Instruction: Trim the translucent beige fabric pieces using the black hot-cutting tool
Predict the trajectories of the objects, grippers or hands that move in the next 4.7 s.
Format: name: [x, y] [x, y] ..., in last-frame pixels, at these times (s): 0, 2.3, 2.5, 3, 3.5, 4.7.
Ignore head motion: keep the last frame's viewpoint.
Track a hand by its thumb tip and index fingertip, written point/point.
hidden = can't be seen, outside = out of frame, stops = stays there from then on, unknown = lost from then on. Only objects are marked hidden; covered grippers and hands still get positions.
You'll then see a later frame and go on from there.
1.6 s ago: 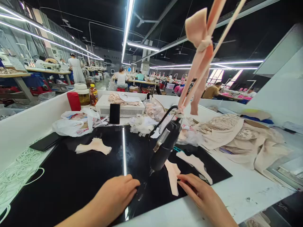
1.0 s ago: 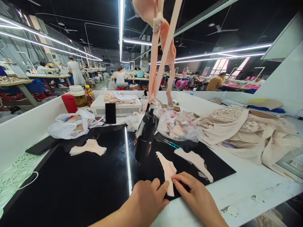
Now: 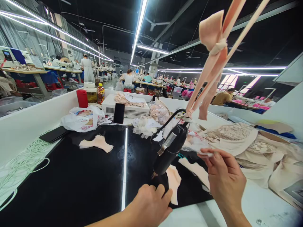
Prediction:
translucent beige fabric piece: [204, 154] [116, 205] [113, 211] [105, 207] [98, 206] [120, 185]
left hand: [171, 211]/[169, 190] [117, 187]/[112, 188] [114, 194]/[112, 194] [101, 195]/[100, 194] [97, 191]/[98, 191] [108, 192]/[115, 185]
right hand: [215, 152]/[210, 152] [132, 199]/[126, 198] [129, 192]/[123, 189] [119, 191]/[117, 202] [110, 193]/[113, 200] [185, 170]/[184, 169]

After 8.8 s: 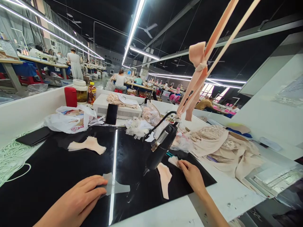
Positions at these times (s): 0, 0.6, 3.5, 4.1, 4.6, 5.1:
translucent beige fabric piece: [175, 161] [176, 162] [103, 208] [106, 222] [108, 207] [111, 187]
left hand: [99, 196]/[107, 192] [98, 196]/[107, 192] [91, 186]/[85, 199] outside [111, 198]/[108, 197] [107, 185]/[107, 183]

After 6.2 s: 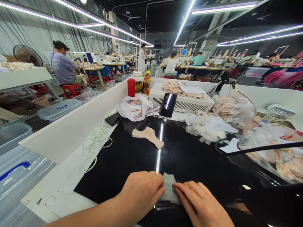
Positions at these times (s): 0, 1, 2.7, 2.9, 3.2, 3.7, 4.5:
black hot-cutting tool: [277, 204] [277, 204] hidden hidden [252, 163] [241, 159] [235, 158]
translucent beige fabric piece: [169, 189] [170, 188] [179, 198] stops
left hand: [160, 189]/[159, 191] [166, 187]/[168, 193] [183, 217]/[173, 200] [184, 217]/[174, 200] [184, 217]/[174, 200] [183, 216]/[173, 199] [186, 216]/[174, 199]

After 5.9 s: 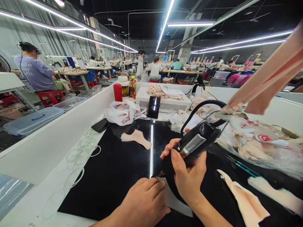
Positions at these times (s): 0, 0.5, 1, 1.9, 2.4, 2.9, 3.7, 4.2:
black hot-cutting tool: [190, 147] [231, 163] [261, 184] [262, 189] [272, 187] [272, 189] stops
left hand: [172, 209]/[165, 197] [170, 207]/[165, 197] [168, 205]/[167, 195] [183, 221]/[179, 204] [192, 214]/[189, 210] [185, 205]/[185, 212] [191, 201]/[186, 206] [191, 202]/[187, 207]
right hand: [170, 148]/[181, 144] [200, 165]/[215, 146] [220, 181]/[237, 166] [221, 183]/[241, 185] [231, 182]/[249, 181] [226, 185]/[251, 185] [224, 183]/[248, 183] [226, 184]/[248, 184]

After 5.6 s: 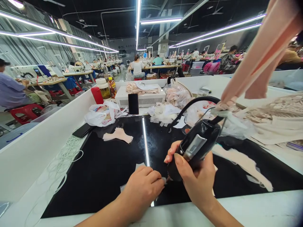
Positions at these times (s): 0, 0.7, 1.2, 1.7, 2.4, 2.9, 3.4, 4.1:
black hot-cutting tool: [194, 148] [158, 147] [147, 149] [148, 152] [142, 152] [141, 152] [144, 158] [157, 141]
left hand: [164, 183]/[165, 184] [124, 196]/[124, 189] [128, 193]/[128, 194] [124, 192]/[126, 192] [122, 203]/[127, 195] [114, 199]/[120, 201] [116, 199]/[125, 195] [137, 193]/[144, 171]
right hand: [175, 152]/[185, 150] [138, 157]/[150, 137] [127, 161]/[138, 141] [127, 164]/[138, 146] [123, 165]/[133, 147] [123, 163]/[133, 149] [124, 168]/[132, 152] [138, 144]/[152, 133]

